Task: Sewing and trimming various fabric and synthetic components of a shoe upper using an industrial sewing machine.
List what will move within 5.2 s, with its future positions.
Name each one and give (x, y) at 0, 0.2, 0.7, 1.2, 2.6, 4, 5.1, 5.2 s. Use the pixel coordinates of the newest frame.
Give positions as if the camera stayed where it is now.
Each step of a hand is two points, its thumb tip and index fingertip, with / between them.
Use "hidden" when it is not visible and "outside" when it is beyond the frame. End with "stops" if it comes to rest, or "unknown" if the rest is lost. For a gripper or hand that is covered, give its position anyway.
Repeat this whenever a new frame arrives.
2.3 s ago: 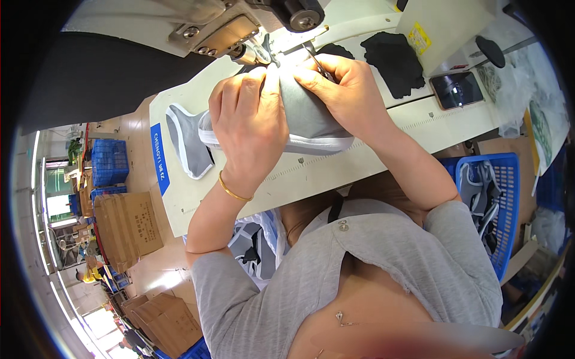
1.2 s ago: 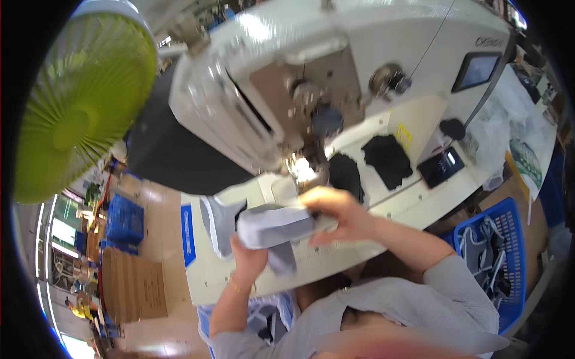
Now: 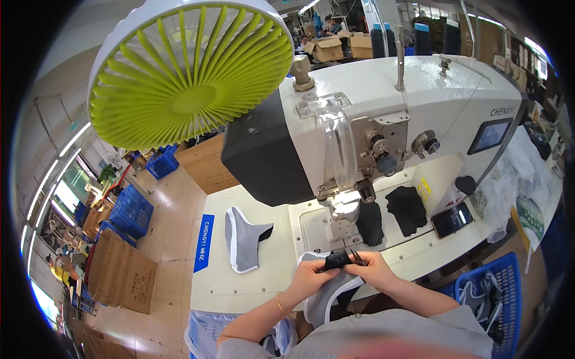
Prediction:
grey shoe upper with white trim and black lining: (327, 283) (324, 289) (319, 298) (320, 294) (302, 246) (306, 219) (298, 210) (296, 209)
metal thread snips: (357, 258) (358, 264) (359, 276) (352, 274) (354, 229) (355, 216) stops
left hand: (336, 272)/(339, 267) (330, 273)/(336, 270) (334, 280)/(336, 279) (336, 280)/(335, 275) (321, 219)/(321, 213) (278, 218)/(277, 212) (313, 209)/(307, 221) (314, 207)/(307, 217)
right hand: (346, 269)/(343, 266) (350, 274)/(342, 271) (351, 282)/(342, 278) (351, 279)/(349, 272) (337, 236)/(337, 242) (338, 222)/(338, 229) (336, 221)/(336, 225) (335, 221)/(335, 225)

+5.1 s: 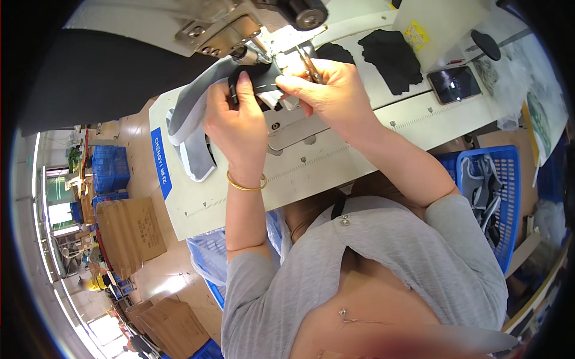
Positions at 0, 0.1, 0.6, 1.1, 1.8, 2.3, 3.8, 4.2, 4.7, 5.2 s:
grey shoe upper with white trim and black lining: (220, 85) (216, 84) (215, 74) (212, 74) (214, 73) (205, 81) (241, 168) (293, 187) (306, 188) (297, 158)
metal thread snips: (310, 66) (308, 67) (306, 81) (298, 81) (295, 83) (296, 83) (316, 135) (313, 134) (309, 139) (329, 141)
left hand: (245, 75)/(242, 95) (246, 72)/(241, 89) (271, 82)/(266, 72) (277, 79)/(275, 74) (263, 89)/(268, 72) (260, 93)/(267, 71) (190, 146)/(190, 138) (265, 138)/(276, 147) (288, 138)/(298, 150) (264, 137)/(268, 132)
right hand: (282, 83)/(286, 90) (281, 84)/(284, 89) (287, 83)/(288, 93) (282, 89)/(283, 93) (276, 93)/(266, 96) (280, 96)/(260, 85) (290, 134)/(280, 112) (301, 144)/(302, 128) (313, 149)/(312, 129) (320, 157)/(316, 148)

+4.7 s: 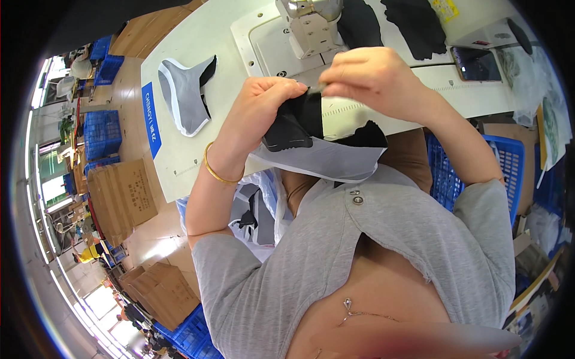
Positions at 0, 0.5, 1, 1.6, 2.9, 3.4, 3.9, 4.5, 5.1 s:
grey shoe upper with white trim and black lining: (314, 144) (308, 107) (329, 112) (331, 108) (332, 122) (319, 111) (312, 108) (200, 224) hidden
grey shoe upper with white trim and black lining: (186, 94) (186, 94) (186, 94) (186, 94) (186, 94) (186, 94) (186, 94) (186, 94) (157, 114)
metal thread snips: (323, 88) (346, 94) (363, 87) (352, 69) (303, 64) (325, 81) (312, 85) (354, 85) (331, 114)
left hand: (299, 85)/(308, 100) (272, 79)/(277, 73) (303, 103)/(310, 100) (302, 71)/(289, 56) (303, 84)/(302, 68) (274, 76)/(274, 66) (281, 75)/(279, 66) (167, 234)/(167, 226) (203, 68)/(196, 66)
right hand: (328, 99)/(328, 77) (334, 110)/(329, 99) (348, 95)/(349, 82) (328, 75)/(336, 72) (310, 77)/(315, 53) (328, 95)/(334, 75) (317, 100)/(325, 80) (359, 74)/(337, 79) (311, 123)/(314, 131)

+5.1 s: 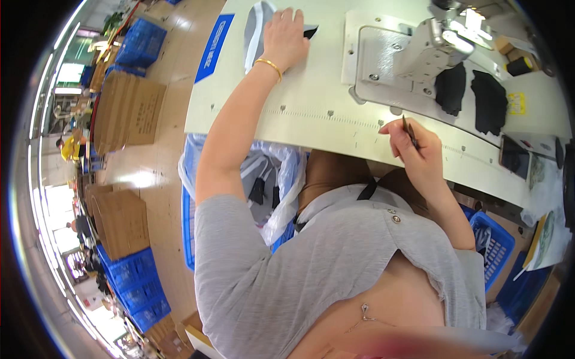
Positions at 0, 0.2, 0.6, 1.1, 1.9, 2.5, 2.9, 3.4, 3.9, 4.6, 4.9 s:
grey shoe upper with white trim and black lining: (263, 34) (288, 49) (408, 141) (451, 153) (457, 150) (463, 151) (460, 148) (453, 147) (453, 148) (458, 135) (462, 138)
metal thread snips: (410, 133) (425, 130) (415, 114) (415, 132) (494, 119) (478, 121) (479, 121) (478, 123) (477, 114) (479, 162) (447, 126)
black fabric piece with dashed marks: hidden hidden hidden hidden hidden hidden hidden hidden hidden (453, 169) (424, 152)
left hand: (303, 29)/(297, 24) (303, 33)/(301, 24) (352, 112)/(360, 105) (394, 101)/(382, 105) (396, 109)/(388, 113) (399, 104)/(396, 111) (404, 107)/(399, 113) (406, 107)/(400, 114) (406, 108)/(401, 115) (408, 104)/(406, 110) (409, 102)/(418, 114)
right hand: (392, 131)/(386, 138) (406, 124)/(400, 125) (394, 122)/(395, 116) (399, 135)/(401, 124) (482, 121)/(481, 121) (474, 123)/(480, 118) (477, 125)/(482, 118) (479, 127)/(482, 116) (476, 118)/(478, 108) (460, 151)/(460, 143) (435, 129)/(434, 130)

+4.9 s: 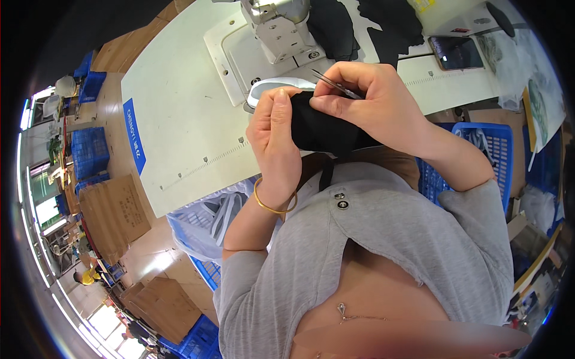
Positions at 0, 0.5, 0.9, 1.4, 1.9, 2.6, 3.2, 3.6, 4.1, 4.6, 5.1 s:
grey shoe upper with white trim and black lining: (310, 121) (313, 120) (313, 120) (320, 121) (317, 130) (274, 81) (267, 83) (282, 94) (280, 100) (280, 95) (267, 84)
metal thread snips: (337, 85) (334, 83) (335, 80) (338, 82) (328, 77) (309, 10) (299, 21) (310, 22) (324, 35) (324, 40) (315, 26)
black fabric piece with dashed marks: (328, 130) (325, 127) (323, 125) (309, 123) (284, 115) (247, 34) (246, 33) (229, 17) (230, 18) (229, 18) (214, 13)
left hand: (278, 95)/(300, 95) (298, 98)/(302, 92) (297, 99)/(300, 94) (282, 96)/(283, 88) (273, 73)/(271, 71) (234, 7)/outside (236, 10)/outside (255, 51)/(263, 23) (257, 52)/(267, 31) (258, 52)/(265, 34) (251, 43)/(257, 25)
right hand: (321, 101)/(327, 99) (318, 95)/(321, 92) (320, 94)/(325, 92) (328, 85)/(332, 71) (317, 89)/(312, 71) (283, 29)/(291, 33) (276, 31)/(284, 35) (279, 37)/(283, 36) (292, 57)/(287, 46) (293, 60)/(288, 47) (285, 44)/(275, 35)

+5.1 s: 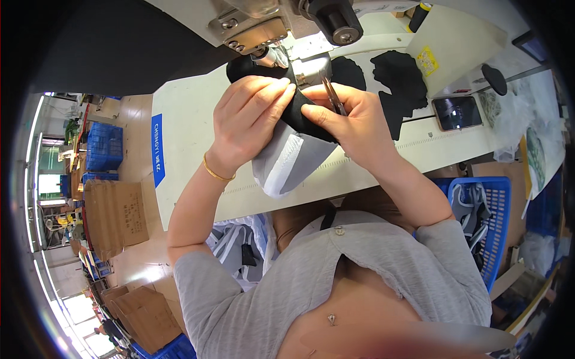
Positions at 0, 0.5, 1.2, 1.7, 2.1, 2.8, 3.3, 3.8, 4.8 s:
grey shoe upper with white trim and black lining: (289, 139) (294, 119) (276, 117) (274, 132) (272, 178) (298, 174) (302, 166) (303, 166) (300, 184)
metal thread snips: (333, 96) (337, 72) (329, 88) (294, 110) (353, 144) (336, 133) (363, 66) (362, 73) (304, 133)
black fabric piece with dashed marks: (256, 70) hidden hidden (269, 88) (315, 146) (328, 191) (338, 177) (338, 177) hidden
left hand: (281, 101)/(288, 88) (274, 92)/(281, 75) (249, 84)/(250, 73) (241, 122)/(251, 110) (238, 162)/(250, 155) (281, 154)/(281, 160) (290, 154)/(287, 151) (291, 154)/(287, 152) (272, 155)/(284, 155)
right hand: (308, 109)/(301, 99) (314, 85)/(308, 82) (310, 97)/(311, 77) (301, 112)/(294, 83) (334, 147)/(337, 136) (313, 142)/(313, 149) (354, 75)/(359, 65) (354, 75)/(360, 67) (300, 151)/(301, 143)

